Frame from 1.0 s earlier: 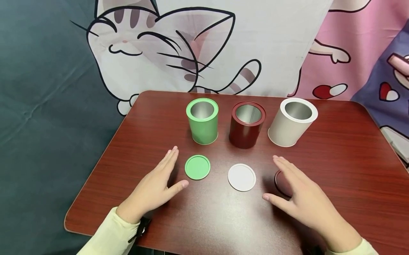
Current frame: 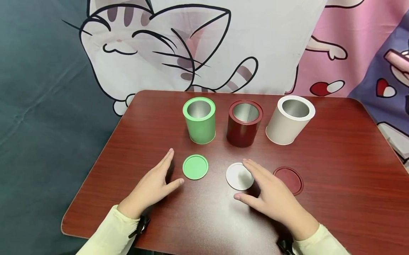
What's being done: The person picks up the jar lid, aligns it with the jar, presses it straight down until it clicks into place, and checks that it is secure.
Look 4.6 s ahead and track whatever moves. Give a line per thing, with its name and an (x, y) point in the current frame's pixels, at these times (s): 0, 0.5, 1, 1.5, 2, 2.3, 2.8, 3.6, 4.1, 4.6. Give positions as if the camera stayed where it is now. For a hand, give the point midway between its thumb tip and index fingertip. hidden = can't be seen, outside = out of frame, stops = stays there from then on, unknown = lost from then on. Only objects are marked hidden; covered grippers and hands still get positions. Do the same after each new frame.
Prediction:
left hand: (177, 166) (177, 166) (178, 167) (181, 170) (180, 171) (180, 171) (180, 169) (183, 167) (187, 166) (187, 166)
right hand: (239, 181) (234, 178) (224, 179) (220, 176) (215, 174) (212, 174) (208, 173) (204, 170) stops

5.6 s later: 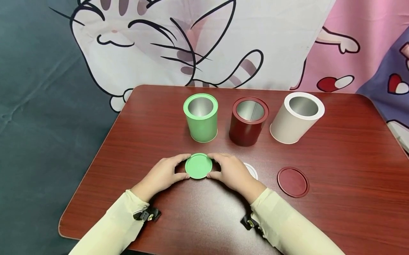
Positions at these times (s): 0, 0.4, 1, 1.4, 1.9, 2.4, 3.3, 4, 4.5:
green lid: (199, 166) (199, 165) (199, 162) (199, 159) (200, 154) (200, 150) (199, 139) (200, 131) (201, 126)
right hand: (206, 166) (207, 166) (206, 163) (207, 160) (208, 155) (210, 151) (210, 142) (211, 135) (211, 128)

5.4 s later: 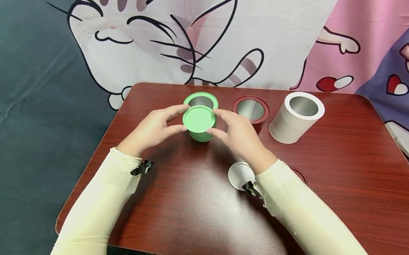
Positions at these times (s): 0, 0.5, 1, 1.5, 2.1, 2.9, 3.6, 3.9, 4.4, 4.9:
green lid: (199, 119) (199, 115) (198, 113) (198, 110) (199, 107) stops
left hand: (187, 118) (186, 115) (185, 112) (187, 109) (188, 106) (189, 104) stops
right hand: (209, 121) (209, 117) (208, 114) (208, 112) (209, 108) (209, 107) (209, 104) stops

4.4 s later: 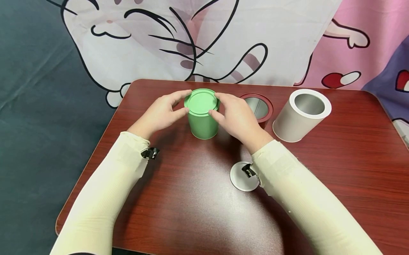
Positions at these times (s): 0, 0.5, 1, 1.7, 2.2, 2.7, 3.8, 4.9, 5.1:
left hand: (189, 100) (190, 101) (192, 100) (192, 100) (191, 101) (191, 99) (193, 114) (199, 130) (200, 135)
right hand: (211, 102) (211, 102) (209, 101) (208, 101) (210, 101) (212, 102) (220, 118) (227, 135) (227, 138)

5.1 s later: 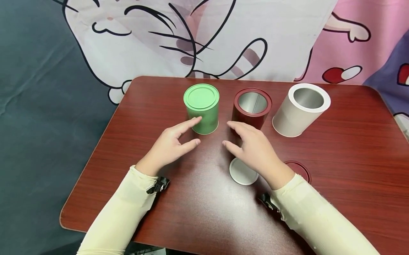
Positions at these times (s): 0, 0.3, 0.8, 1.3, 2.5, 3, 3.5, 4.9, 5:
left hand: (199, 130) (206, 135) (213, 140) (218, 144) (229, 160) (232, 164) (235, 167) stops
right hand: (226, 133) (230, 138) (238, 143) (243, 148) (253, 162) (255, 167) (254, 171) stops

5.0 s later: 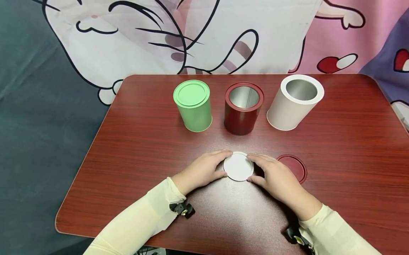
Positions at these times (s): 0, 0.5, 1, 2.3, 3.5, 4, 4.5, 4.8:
white lid: (238, 166) (240, 165) (243, 161) (261, 150) (280, 143) (290, 137) (300, 129) (304, 122)
left hand: (230, 164) (231, 163) (235, 159) (250, 147) (269, 139) (278, 133) (288, 124) (295, 118)
right hand: (248, 168) (249, 167) (254, 164) (273, 152) (295, 148) (305, 142) (316, 135) (320, 129)

